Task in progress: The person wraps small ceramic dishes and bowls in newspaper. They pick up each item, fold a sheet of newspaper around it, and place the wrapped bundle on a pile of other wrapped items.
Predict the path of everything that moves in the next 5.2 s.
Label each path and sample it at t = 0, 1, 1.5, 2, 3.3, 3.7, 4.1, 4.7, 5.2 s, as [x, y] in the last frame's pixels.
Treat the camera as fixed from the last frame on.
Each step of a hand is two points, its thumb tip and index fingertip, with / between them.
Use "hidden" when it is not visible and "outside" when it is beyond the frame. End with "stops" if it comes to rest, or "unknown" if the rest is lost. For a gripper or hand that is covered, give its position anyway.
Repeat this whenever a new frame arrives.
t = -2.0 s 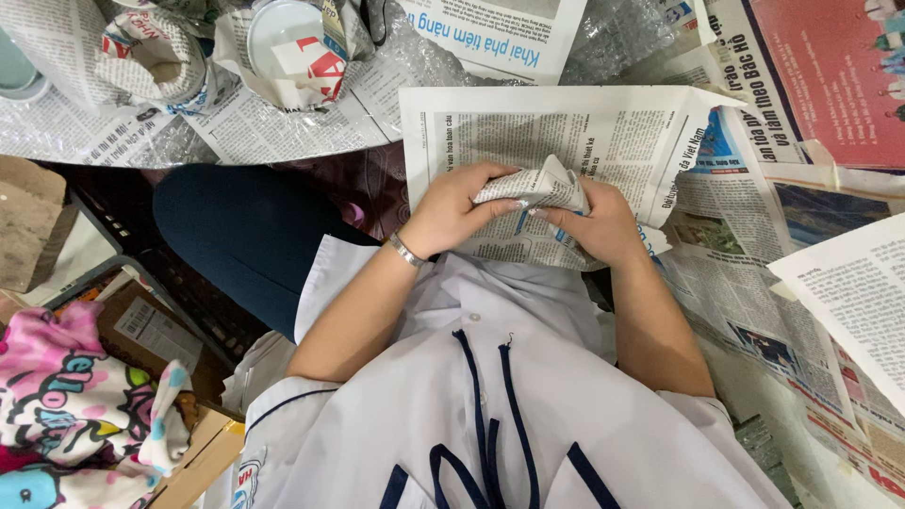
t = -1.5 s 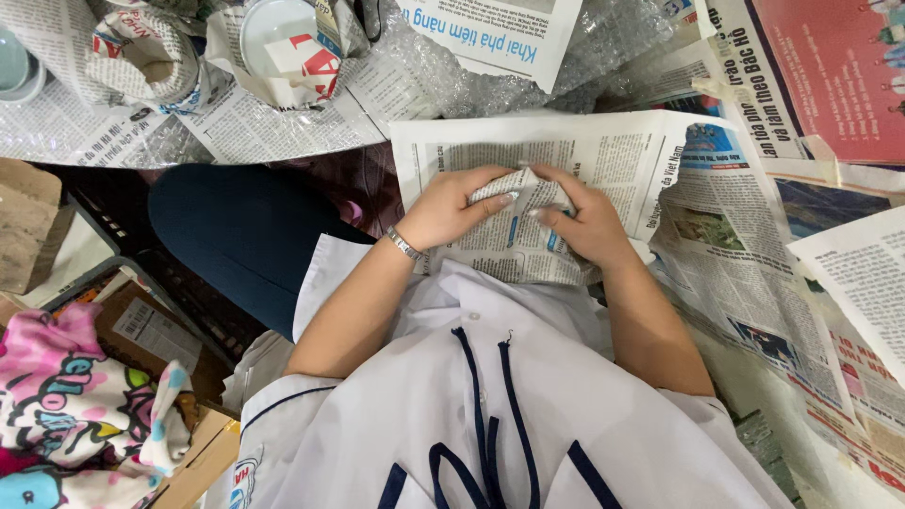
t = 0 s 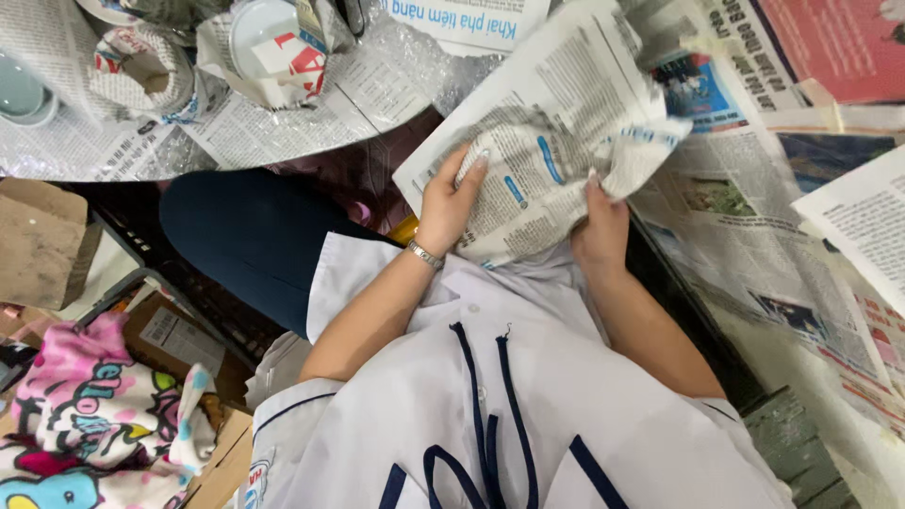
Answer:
newspaper-wrapped dish: [526, 187] [509, 184] [503, 183] [514, 177] [516, 180] [516, 188] [537, 192] [533, 202] [520, 201]
left hand: [482, 166]/[478, 147] [475, 159]/[472, 140] [482, 159]/[466, 120] [521, 90]/[497, 132] [531, 220]/[524, 156] [520, 227]/[541, 172] [523, 232]/[566, 191] [527, 249]/[545, 197] [519, 247]/[515, 210]
right hand: [592, 186]/[590, 167] [530, 219]/[528, 172] [496, 239]/[511, 181] [489, 235]/[505, 182] [512, 137]/[549, 102] [548, 144]/[557, 143] [601, 180]/[594, 173] [577, 177]/[580, 154] [534, 251]/[532, 189]

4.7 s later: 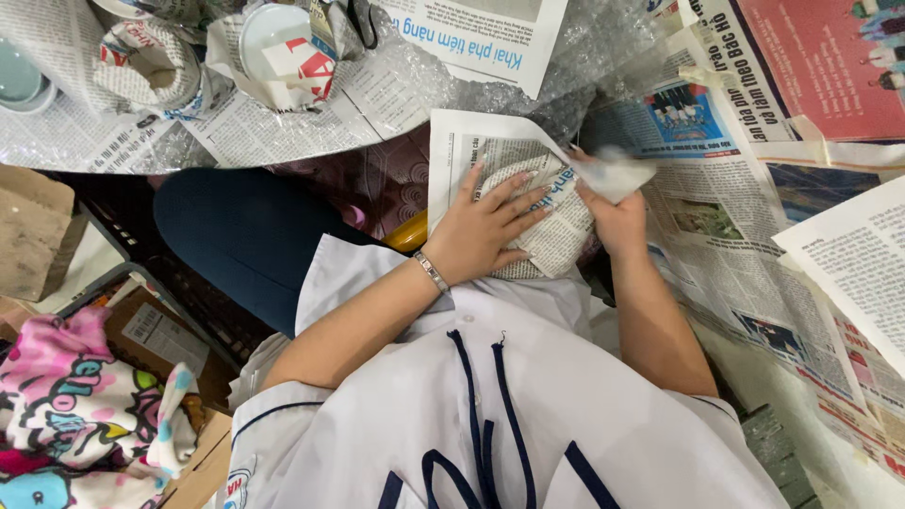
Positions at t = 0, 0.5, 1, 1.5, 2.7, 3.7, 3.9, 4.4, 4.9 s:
newspaper-wrapped dish: [534, 212] [521, 211] [521, 198] [517, 178] [527, 187] [534, 195] [535, 196] [531, 206] [531, 208]
left hand: [526, 259]/[547, 208] [518, 256]/[516, 219] [457, 249]/[416, 182] [453, 192]/[465, 188] [497, 221]/[511, 192] [495, 233]/[509, 199] [497, 234]/[512, 201] [502, 235]/[511, 211] [506, 246]/[511, 207]
right hand: [579, 190]/[582, 167] [532, 261]/[534, 200] [506, 235]/[520, 190] [499, 209]/[527, 163] [514, 256]/[513, 204] [538, 117]/[554, 44] [486, 106]/[497, 46] [531, 206]/[512, 192] [512, 241]/[520, 192]

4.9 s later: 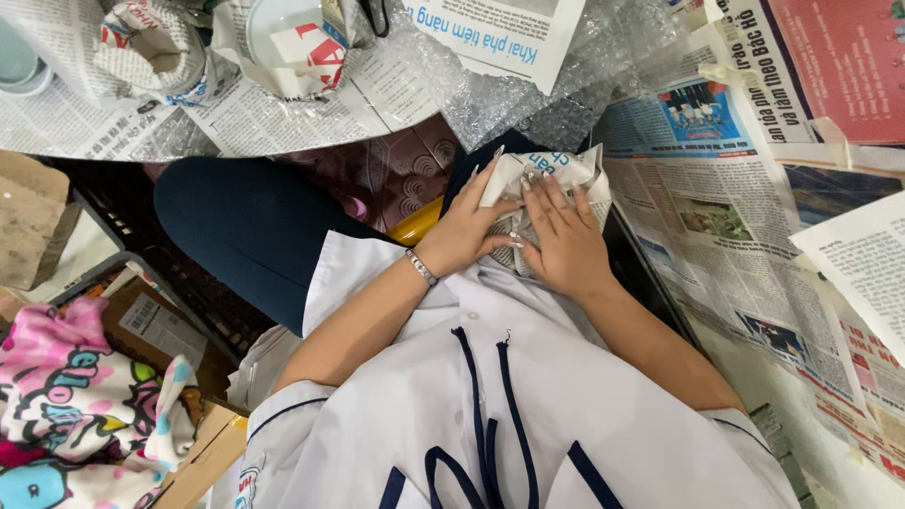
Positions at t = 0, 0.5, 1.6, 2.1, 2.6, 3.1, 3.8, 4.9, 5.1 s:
newspaper-wrapped dish: [540, 206] [526, 207] [537, 207] [543, 213] [546, 220] [546, 223] [541, 227] [546, 146] [512, 190]
left hand: [513, 244]/[520, 205] [426, 175]/[442, 132] [515, 187]/[520, 139] [533, 236]/[541, 170] [531, 239]/[556, 218] [528, 245]/[555, 223] [526, 260]/[546, 230] [484, 134]/[507, 133] [449, 149]/[476, 167]
right hand: [520, 240]/[530, 191] [512, 243]/[516, 196] [515, 233]/[521, 212] [554, 230]/[541, 225] [663, 165]/[638, 174] [570, 182]/[565, 165] [548, 253]/[549, 202] [577, 177]/[568, 143] [544, 182]/[533, 178]

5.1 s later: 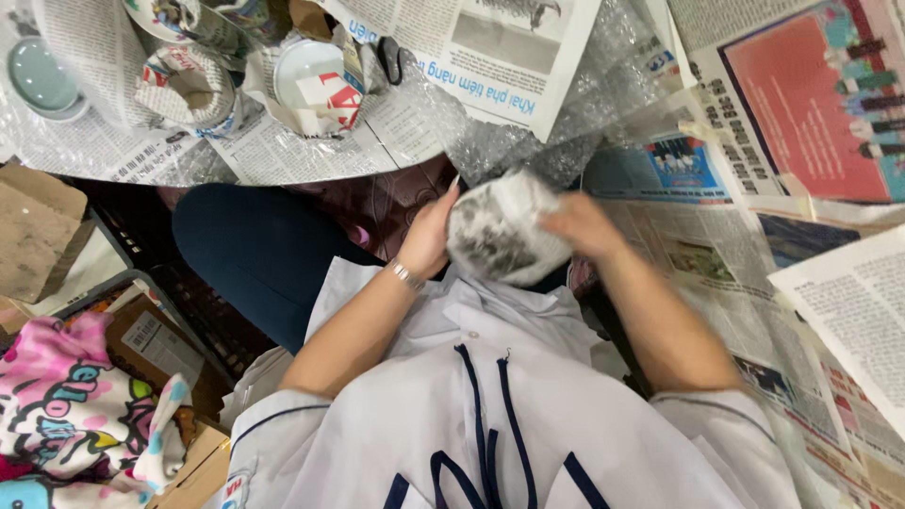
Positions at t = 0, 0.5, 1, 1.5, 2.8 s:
newspaper-wrapped dish: [509, 229] [477, 270] [479, 277] [481, 280] [481, 257]
left hand: [452, 188]/[476, 206] [423, 233]/[450, 219] [436, 240]/[463, 245] [437, 244]/[462, 246] [420, 209]/[456, 213]
right hand: [540, 222]/[530, 218] [512, 252]/[506, 215] [506, 264]/[498, 229] [501, 264]/[488, 240] [510, 231]/[506, 222]

